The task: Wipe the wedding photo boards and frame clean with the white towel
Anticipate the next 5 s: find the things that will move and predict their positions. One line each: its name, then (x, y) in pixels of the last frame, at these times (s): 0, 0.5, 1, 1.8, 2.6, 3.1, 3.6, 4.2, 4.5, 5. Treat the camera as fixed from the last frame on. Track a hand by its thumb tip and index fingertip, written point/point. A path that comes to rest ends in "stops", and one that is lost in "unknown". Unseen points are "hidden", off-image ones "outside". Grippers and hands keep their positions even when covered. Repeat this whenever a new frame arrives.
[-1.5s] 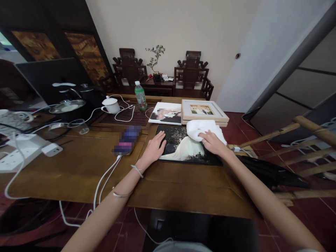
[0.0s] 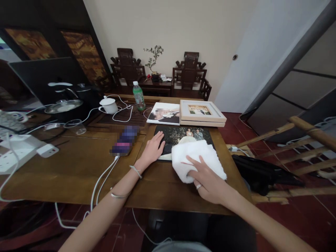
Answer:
white towel: (197, 160) (187, 129) (188, 157) (176, 141) (178, 128) (204, 131) (206, 156) (183, 136) (177, 150) (205, 137)
left hand: (164, 141)/(165, 135) (163, 141)/(166, 135) (162, 141)/(166, 134) (154, 131)/(158, 127) (164, 139)/(165, 134) (164, 140)/(165, 135) (163, 140)/(165, 135) (162, 136)/(163, 130) (159, 134)/(161, 128) (166, 140)/(167, 134)
right hand: (198, 180)/(186, 179) (183, 136)/(176, 136) (185, 178)/(174, 176) (173, 158)/(164, 159) (175, 132)/(167, 133) (204, 139)/(200, 141) (211, 172)/(202, 174) (179, 147)/(172, 144) (180, 168)/(169, 172) (205, 146)/(197, 148)

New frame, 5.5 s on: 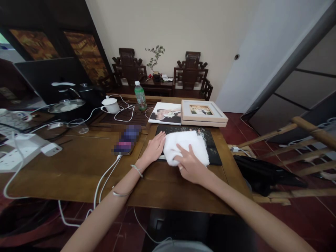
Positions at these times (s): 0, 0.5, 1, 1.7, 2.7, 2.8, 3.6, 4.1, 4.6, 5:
white towel: (185, 147) (207, 139) (181, 152) (201, 143) (196, 137) (205, 130) (253, 142) (215, 150) stops
dark wedding photo board with white back and stand: (186, 143) (186, 143) (186, 143) (186, 143) (183, 136) (181, 122) (190, 140) (187, 148) stops
left hand: (165, 138)/(168, 134) (165, 141)/(168, 135) (163, 135)/(165, 130) (164, 136)/(166, 130) (156, 130)/(157, 131) (167, 136)/(168, 137) (160, 133)/(163, 135) (163, 136)/(163, 139) (164, 142)/(163, 135) (167, 144)/(166, 136)
right hand: (182, 164)/(173, 163) (201, 148)/(194, 146) (183, 171)/(173, 172) (193, 158)/(187, 155) (187, 156)/(192, 164) (195, 148)/(204, 157) (242, 147)/(260, 145) (222, 168)/(211, 171) (218, 170)/(205, 168) (217, 167)/(203, 165)

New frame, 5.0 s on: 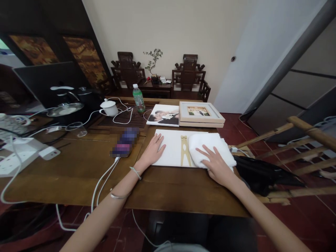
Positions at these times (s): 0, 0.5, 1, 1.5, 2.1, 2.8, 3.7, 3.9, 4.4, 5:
white towel: (211, 150) (210, 147) (208, 145) (209, 147) (211, 153) (206, 140) (205, 137) (210, 150) (207, 142) (216, 162)
right hand: (214, 167)/(201, 166) (213, 162)/(199, 160) (210, 162)/(197, 159) (213, 163)/(199, 160) (215, 172)/(200, 170) (208, 154)/(195, 150) (206, 150)/(195, 147) (213, 169)/(201, 167) (210, 158)/(198, 156) (222, 184)/(207, 184)

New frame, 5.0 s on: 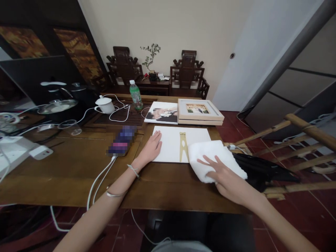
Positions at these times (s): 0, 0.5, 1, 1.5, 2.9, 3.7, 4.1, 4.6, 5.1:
white towel: (215, 160) (204, 136) (216, 161) (195, 132) (186, 157) (184, 158) (181, 137) (175, 153) (176, 128)
right hand: (221, 182)/(206, 182) (206, 149)/(193, 145) (224, 182)/(206, 180) (192, 142)/(182, 137) (184, 177)/(171, 174) (179, 177)/(169, 175) (179, 150)/(169, 146) (178, 169)/(165, 172) (168, 132)/(163, 132)

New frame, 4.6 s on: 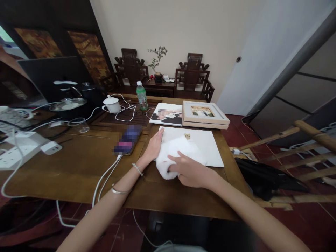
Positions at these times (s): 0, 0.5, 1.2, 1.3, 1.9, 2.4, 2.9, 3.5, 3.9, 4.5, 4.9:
white towel: (180, 155) (181, 130) (207, 131) (213, 135) (209, 142) (214, 150) (209, 139) (219, 162) (207, 135) (220, 164) (209, 139)
left hand: (161, 132)/(165, 129) (166, 142)/(169, 134) stops
right hand: (182, 172)/(169, 174) (173, 133)/(167, 133) (206, 129)/(199, 128) (213, 133)/(204, 133) (219, 153)/(209, 153) (219, 170)/(207, 168) (207, 152)/(201, 150) (226, 186)/(216, 186) (204, 143)/(198, 141) (225, 187)/(214, 186) (205, 149)/(198, 145)

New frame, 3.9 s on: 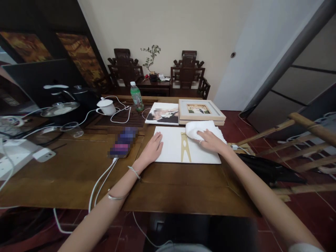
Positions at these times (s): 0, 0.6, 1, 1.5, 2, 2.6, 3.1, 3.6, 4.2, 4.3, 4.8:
white towel: (204, 132) (218, 161) (206, 137) (218, 160) (206, 135) (215, 158) (189, 135) (190, 152) (188, 148) (190, 158) (184, 135)
right hand: (202, 140)/(195, 139) (224, 184)/(213, 184) (203, 147)/(195, 143) (219, 180)/(207, 176) (204, 143)/(201, 143) (222, 175)/(214, 172) (184, 146)/(177, 142) (192, 170)/(180, 167) (187, 165)/(175, 162) (188, 177)/(175, 174) (180, 147)/(171, 142)

